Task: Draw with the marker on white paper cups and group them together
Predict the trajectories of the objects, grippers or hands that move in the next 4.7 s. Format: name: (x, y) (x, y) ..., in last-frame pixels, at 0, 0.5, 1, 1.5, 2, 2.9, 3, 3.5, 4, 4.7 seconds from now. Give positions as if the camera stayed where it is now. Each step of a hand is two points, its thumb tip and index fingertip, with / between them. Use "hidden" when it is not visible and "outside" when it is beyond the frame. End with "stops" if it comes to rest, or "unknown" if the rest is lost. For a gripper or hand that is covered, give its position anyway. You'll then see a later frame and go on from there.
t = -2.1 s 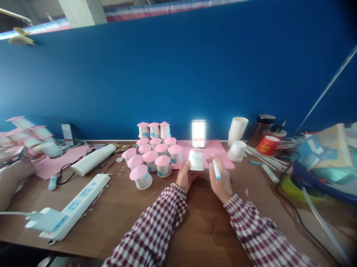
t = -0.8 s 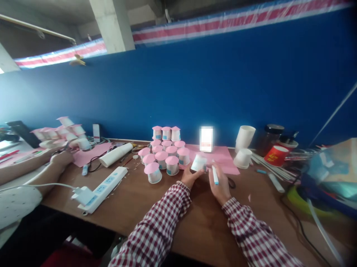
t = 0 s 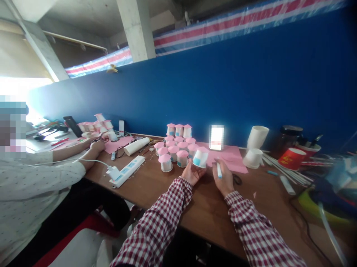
white marker with blue end: (219, 170) (213, 171) (215, 170) (213, 171) stops
white paper cup with pink roof: (201, 157) (202, 160) (204, 160) (201, 160) (183, 170) (181, 168) (181, 168) (180, 167) (174, 166) (173, 165)
left hand: (191, 157)/(201, 159) (194, 159)/(204, 160) (197, 159)/(199, 157) (202, 165)/(197, 160) (181, 178)/(179, 172) (194, 189)/(195, 179) (191, 188)/(190, 182) (192, 181)/(192, 177) (184, 178)/(180, 181) (175, 173)/(168, 175)
right hand: (214, 164)/(214, 159) (204, 171)/(210, 159) (205, 169)/(212, 157) (204, 172)/(210, 158) (204, 171)/(210, 159) (206, 170)/(209, 160) stops

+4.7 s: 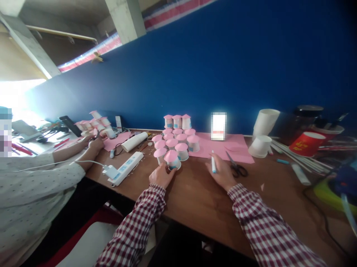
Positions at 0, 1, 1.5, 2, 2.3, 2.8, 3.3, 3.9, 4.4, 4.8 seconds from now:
white paper cup with pink roof: (172, 159) (171, 158) (170, 157) (170, 157) (170, 157) (170, 157) (171, 158) (172, 162) (187, 166) (194, 158)
left hand: (175, 168)/(168, 170) (171, 165)/(149, 155) (181, 176)/(176, 162) (184, 172)/(176, 158) (179, 174)/(174, 167) (176, 163)/(167, 167) (173, 167)/(167, 166) (177, 167)/(171, 163) (188, 177)/(186, 162) (194, 164)/(192, 157)

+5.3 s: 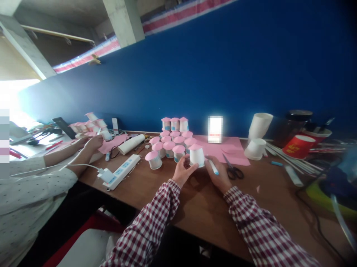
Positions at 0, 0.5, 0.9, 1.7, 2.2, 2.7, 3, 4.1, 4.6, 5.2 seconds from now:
white marker with blue end: (214, 168) (218, 165) (220, 163) (232, 162) (225, 163) (222, 165) (223, 164) (220, 166) (222, 165) (225, 163)
white paper cup with pink roof: (196, 156) (203, 150) (206, 147) (206, 151) (207, 154) stops
left hand: (198, 164)/(192, 156) (205, 160)/(200, 151) (208, 156)/(206, 150) (209, 159)/(207, 155) (211, 162)/(208, 155) stops
right hand: (207, 161)/(205, 157) (212, 159)/(211, 154) (214, 157)/(214, 152) (221, 157)/(219, 155) (216, 159)/(215, 157) (214, 160)/(213, 157) (215, 160)/(214, 157) (212, 162)/(211, 161) (213, 161)/(213, 159) (216, 159)/(216, 157)

